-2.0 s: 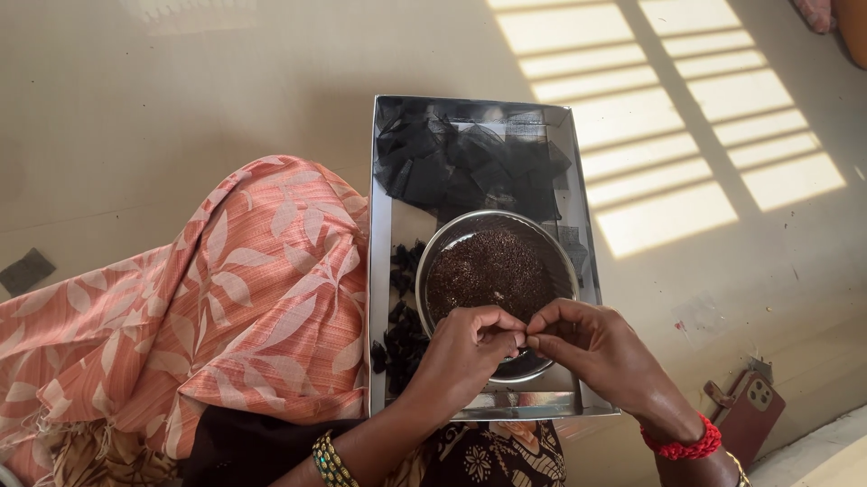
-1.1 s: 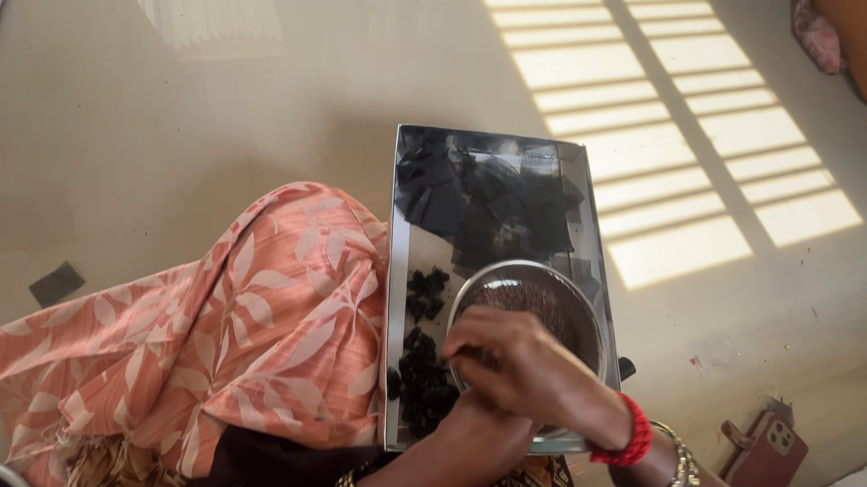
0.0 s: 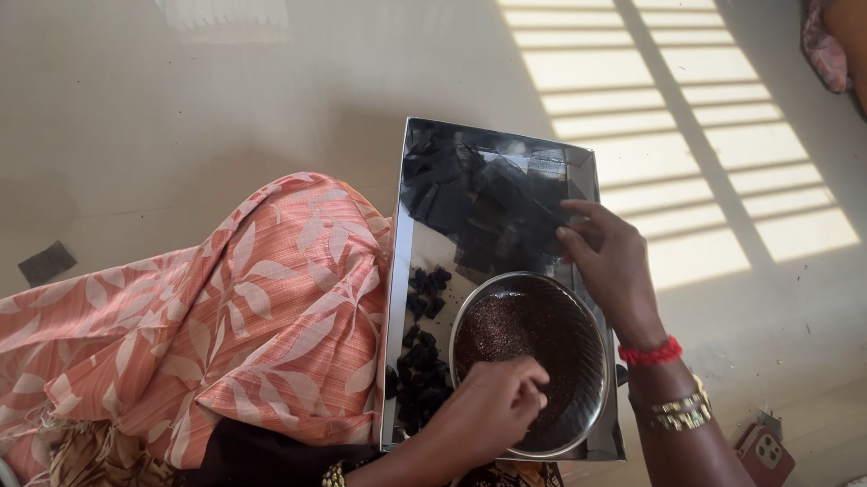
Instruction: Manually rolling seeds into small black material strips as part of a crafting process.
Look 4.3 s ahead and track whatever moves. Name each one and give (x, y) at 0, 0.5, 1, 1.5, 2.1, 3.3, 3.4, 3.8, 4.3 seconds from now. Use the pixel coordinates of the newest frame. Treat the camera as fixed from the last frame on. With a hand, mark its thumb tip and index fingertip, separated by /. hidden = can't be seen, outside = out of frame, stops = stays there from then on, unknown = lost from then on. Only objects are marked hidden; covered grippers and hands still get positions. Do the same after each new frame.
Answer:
black fabric seed wrapper: (553, 223) (529, 325) (510, 334) (514, 346) (520, 357) stops
left hand: (541, 408)/(542, 400) (526, 339)/(514, 315) (510, 339)/(509, 339) (504, 342)/(518, 335) (509, 352)/(525, 347) (511, 352)/(531, 350) stops
right hand: (561, 233)/(560, 206) (569, 334)/(562, 320) (599, 317)/(596, 299) (546, 405)/(526, 393) (558, 361)/(543, 354) (548, 361)/(536, 349) (555, 358)/(542, 347) (580, 363)/(564, 352) (539, 354)/(536, 355)

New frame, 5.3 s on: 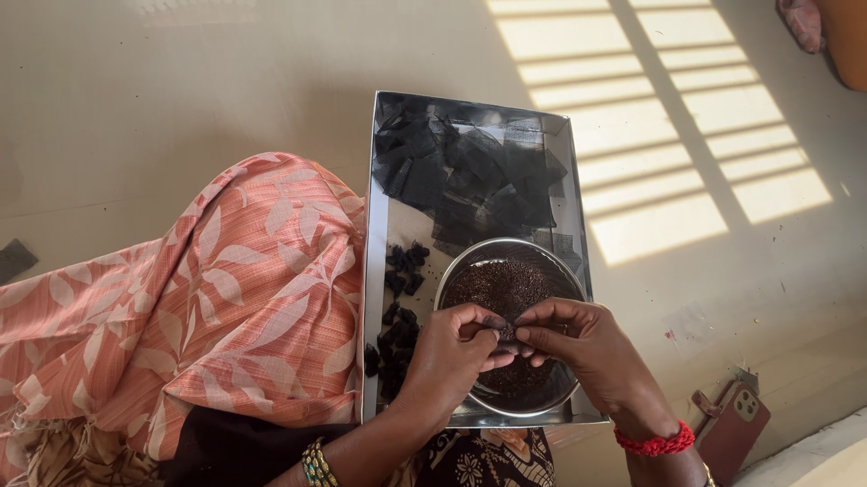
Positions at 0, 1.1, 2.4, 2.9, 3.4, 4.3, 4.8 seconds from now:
black fabric seed wrapper: (505, 335) (520, 331) (520, 327) (513, 330) (523, 331) (519, 333) (515, 342)
left hand: (495, 329)/(507, 334) (503, 333)/(514, 329) (513, 329)/(520, 333) (507, 331)/(504, 329) (521, 341)/(523, 327) (514, 338)/(521, 334) (510, 346)/(509, 347)

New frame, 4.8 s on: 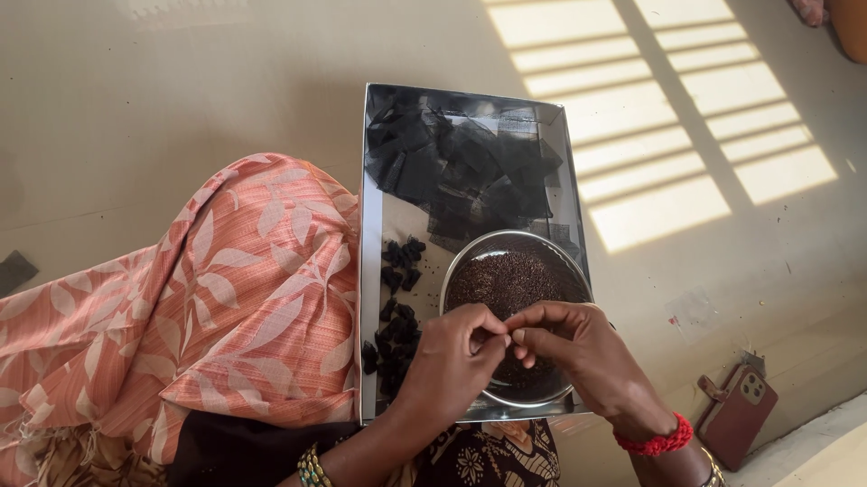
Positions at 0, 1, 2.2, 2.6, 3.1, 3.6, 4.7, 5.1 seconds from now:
black fabric seed wrapper: (511, 337) (497, 329) (503, 341) (519, 351) (504, 333) (507, 348) (372, 314) (372, 314)
left hand: (505, 341)/(504, 343) (488, 337)/(491, 335) (496, 337)/(500, 337) (517, 362)/(513, 362) (495, 332)/(499, 332) (501, 352)/(504, 357) (505, 376)/(497, 379) (502, 370)/(501, 367)
right hand: (521, 338)/(509, 332) (515, 327)/(495, 320) (514, 353)/(504, 330) (526, 338)/(528, 358) (524, 346)/(517, 309) (515, 341)/(505, 354) (513, 200)/(518, 187) (509, 214)/(522, 196)

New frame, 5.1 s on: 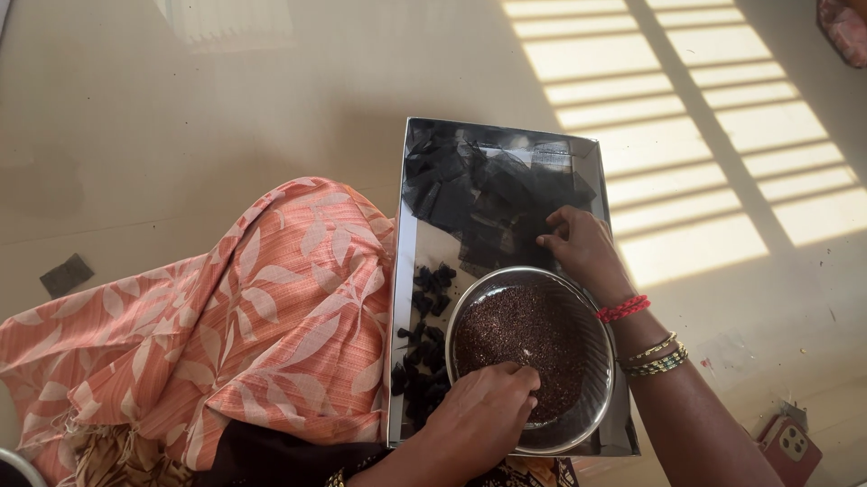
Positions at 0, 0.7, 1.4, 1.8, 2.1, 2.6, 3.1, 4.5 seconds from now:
black fabric seed wrapper: (546, 231) (515, 341) (512, 350) (512, 355) (512, 354) (519, 349) (524, 353) (534, 354)
left hand: (532, 399)/(530, 395) (500, 335)/(504, 332) (500, 350)/(508, 349) (503, 353)/(516, 345) (502, 352)/(520, 349) (512, 356)/(528, 358) (517, 358)/(528, 356) (511, 350)/(525, 347)
right hand: (541, 241)/(554, 224) (557, 350)/(559, 329) (560, 372)/(550, 364) (533, 360)/(521, 346) (540, 357)/(530, 339) (540, 359)/(532, 344) (538, 359)/(533, 353) (550, 372)/(538, 347)

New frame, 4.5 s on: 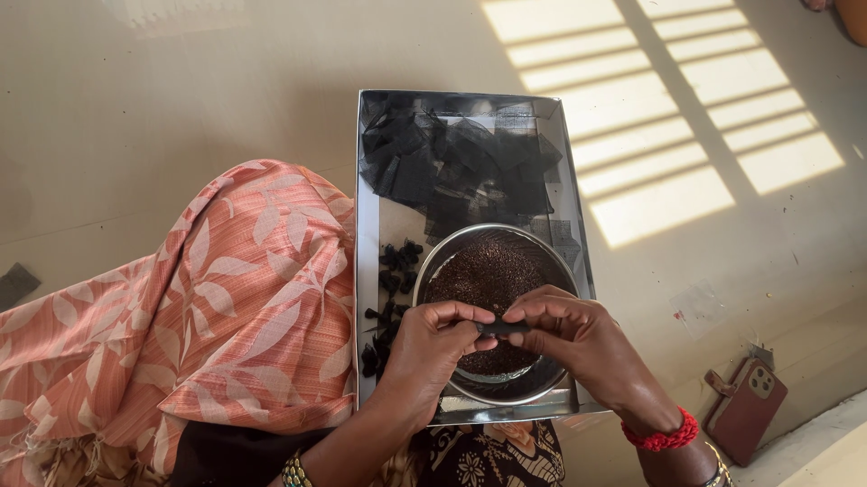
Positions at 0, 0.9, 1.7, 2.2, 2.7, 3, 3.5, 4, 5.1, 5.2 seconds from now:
left hand: (478, 326)/(492, 322) (493, 328)/(498, 321) (493, 338)/(486, 312) (488, 325)/(497, 311) (501, 331)/(501, 330) (498, 335)/(498, 332) (499, 338)/(505, 320) (491, 332)/(496, 324) (500, 334)/(508, 336) (502, 338)/(508, 339)

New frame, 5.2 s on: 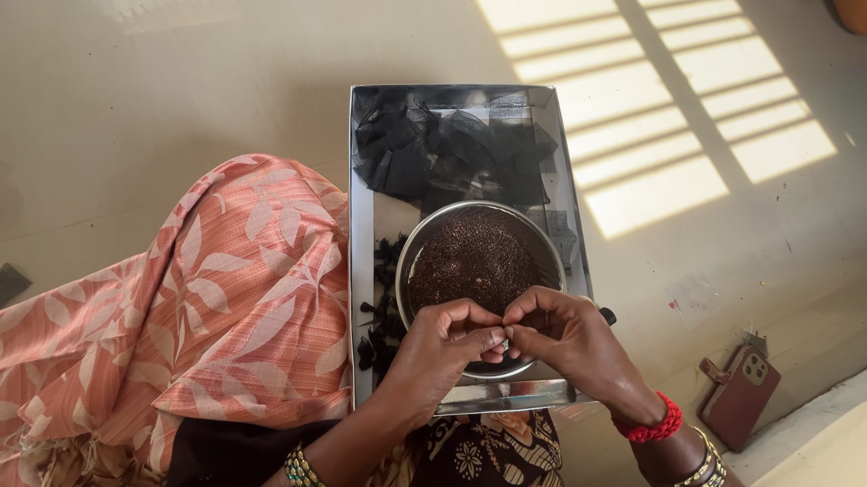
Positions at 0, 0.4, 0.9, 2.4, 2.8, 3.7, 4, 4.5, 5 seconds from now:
black fabric seed wrapper: (505, 333) (505, 341) (505, 333) (504, 337) (505, 334) (505, 299) (380, 322) hidden hidden
left hand: (501, 332)/(507, 333) (502, 348)/(500, 348) (497, 330)/(505, 334) (500, 339)/(502, 340) (496, 354)/(497, 352) (513, 370)/(503, 341) (518, 405)/(519, 368) (514, 401)/(512, 390) (506, 400)/(512, 393)
right hand: (511, 335)/(508, 328) (516, 339)/(509, 335) (513, 339)/(510, 331) (510, 340)/(508, 333) (509, 346)/(512, 338) (510, 307)/(515, 300) (400, 326)/(397, 313) (416, 214)/(413, 174) (434, 190)/(434, 173)

